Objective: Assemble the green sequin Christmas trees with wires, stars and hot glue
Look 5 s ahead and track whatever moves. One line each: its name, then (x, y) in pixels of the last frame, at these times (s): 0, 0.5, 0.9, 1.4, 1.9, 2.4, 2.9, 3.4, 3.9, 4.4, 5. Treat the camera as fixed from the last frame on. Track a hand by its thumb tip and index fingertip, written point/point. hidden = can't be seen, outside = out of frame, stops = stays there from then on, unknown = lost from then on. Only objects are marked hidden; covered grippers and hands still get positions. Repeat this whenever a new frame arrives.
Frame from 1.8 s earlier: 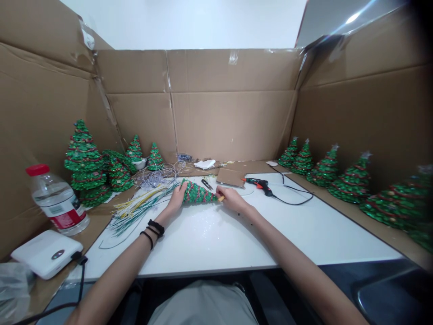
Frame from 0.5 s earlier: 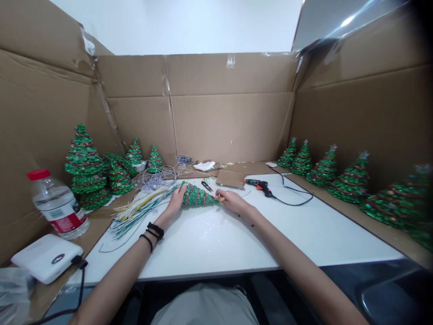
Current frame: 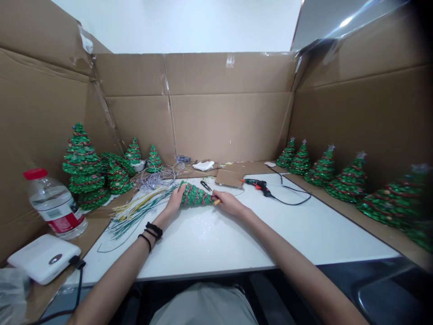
yellow-handled craft tool: (217, 202) (225, 196) (220, 199) (225, 196) (217, 199) (222, 196) (220, 197) (218, 199) (222, 198) (226, 196) (219, 197)
left hand: (186, 183)/(189, 189) (186, 183)/(189, 189) (187, 183)/(189, 190) (187, 184)/(189, 190) (186, 183)/(188, 190) (186, 183)/(189, 189) (187, 183)/(189, 190) (186, 183)/(188, 190) (187, 184)/(190, 190) (166, 178)/(171, 184) (168, 196)/(173, 194)
right hand: (217, 200)/(214, 201) (225, 198)/(221, 199) (220, 199)/(215, 200) (225, 197)/(222, 200) (219, 199)/(216, 201) (222, 198)/(219, 201) (221, 198)/(218, 201) (220, 199)/(215, 201) (222, 199)/(219, 202) (223, 196)/(224, 200) (220, 199)/(216, 201)

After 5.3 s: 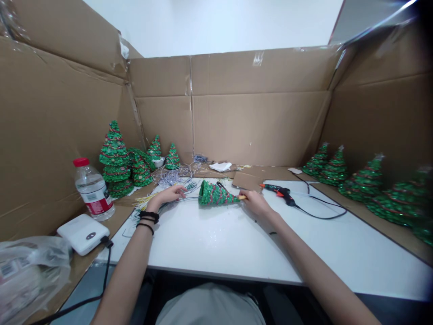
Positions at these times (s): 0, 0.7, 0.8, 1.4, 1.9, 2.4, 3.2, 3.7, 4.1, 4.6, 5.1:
left hand: (183, 196)/(188, 193) (192, 199)/(193, 197) (191, 198)/(192, 196) (193, 201)/(194, 197) (191, 191)/(190, 193) (188, 202)/(187, 200) (193, 196)/(192, 201) (191, 196)/(190, 201) (192, 196)/(192, 201) (199, 197)/(197, 200) (199, 195)/(201, 197)

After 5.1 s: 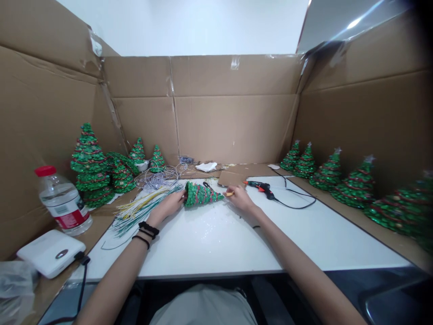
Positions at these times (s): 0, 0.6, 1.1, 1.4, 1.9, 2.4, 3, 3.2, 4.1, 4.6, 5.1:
yellow-handled craft tool: (229, 194) (224, 194) (224, 195) (262, 180) (262, 188) (265, 185) (241, 187) (241, 188) (239, 189) (239, 189) (253, 181)
black and orange hot glue gun: (261, 187) (261, 187) (261, 187) (261, 187) (261, 185) (263, 178) (231, 179) (230, 180) (229, 183) (229, 181) (244, 171)
right hand: (228, 194)/(227, 196) (222, 194)/(221, 197) (223, 195)/(222, 198) (260, 181)/(260, 179) (259, 189)/(267, 189) (263, 183)/(268, 186) (238, 184)/(235, 176) (239, 186)/(233, 178) (240, 187)/(233, 182) (241, 186)/(232, 179) (256, 180)/(252, 169)

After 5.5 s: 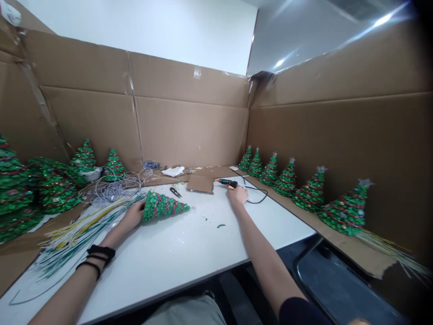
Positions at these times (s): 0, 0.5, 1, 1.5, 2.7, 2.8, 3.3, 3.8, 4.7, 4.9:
yellow-handled craft tool: (231, 188) (229, 189) (198, 198) (194, 204) (194, 205) (194, 204) (192, 208) stops
right hand: (231, 187)/(234, 189) (227, 185)/(231, 187) (188, 199)/(184, 197) (187, 205)/(183, 206) (185, 205)/(185, 209) (184, 206)/(184, 211) (183, 211)/(184, 216) stops

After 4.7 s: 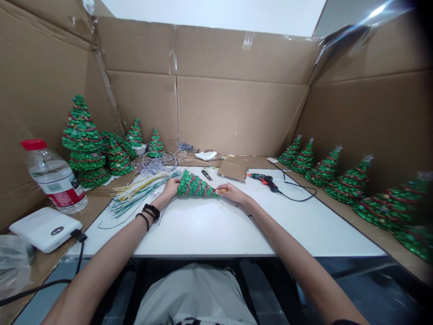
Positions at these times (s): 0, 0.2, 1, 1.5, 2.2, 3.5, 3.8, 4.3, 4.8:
yellow-handled craft tool: (222, 190) (222, 190) (233, 188) (242, 186) (242, 188) (242, 186) (240, 189) (238, 193) (232, 190)

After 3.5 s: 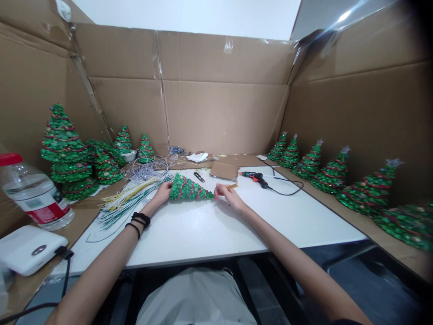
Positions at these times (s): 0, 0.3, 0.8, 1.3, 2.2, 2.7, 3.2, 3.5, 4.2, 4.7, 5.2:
yellow-handled craft tool: (232, 186) (231, 189) (229, 193) (223, 190) (219, 187) (221, 193) (231, 189) (229, 191) (228, 190) (230, 185) (241, 186)
left hand: (180, 188)/(182, 190) (178, 188)/(181, 190) (175, 190)/(179, 189) (174, 190)/(179, 188) (176, 190)/(180, 189) (175, 181)/(177, 186) (181, 180)/(183, 174) (207, 199)/(210, 191) (203, 200)/(209, 191) (204, 200)/(210, 191) (212, 197)/(214, 194)
right hand: (216, 182)/(217, 198) (216, 184)/(217, 199) (215, 190)/(217, 202) (212, 190)/(216, 200) (209, 188)/(215, 196) (214, 188)/(213, 192) (219, 188)/(218, 196) (218, 190)/(218, 197) (219, 189)/(221, 197) (219, 190)/(222, 197) (226, 186)/(227, 195)

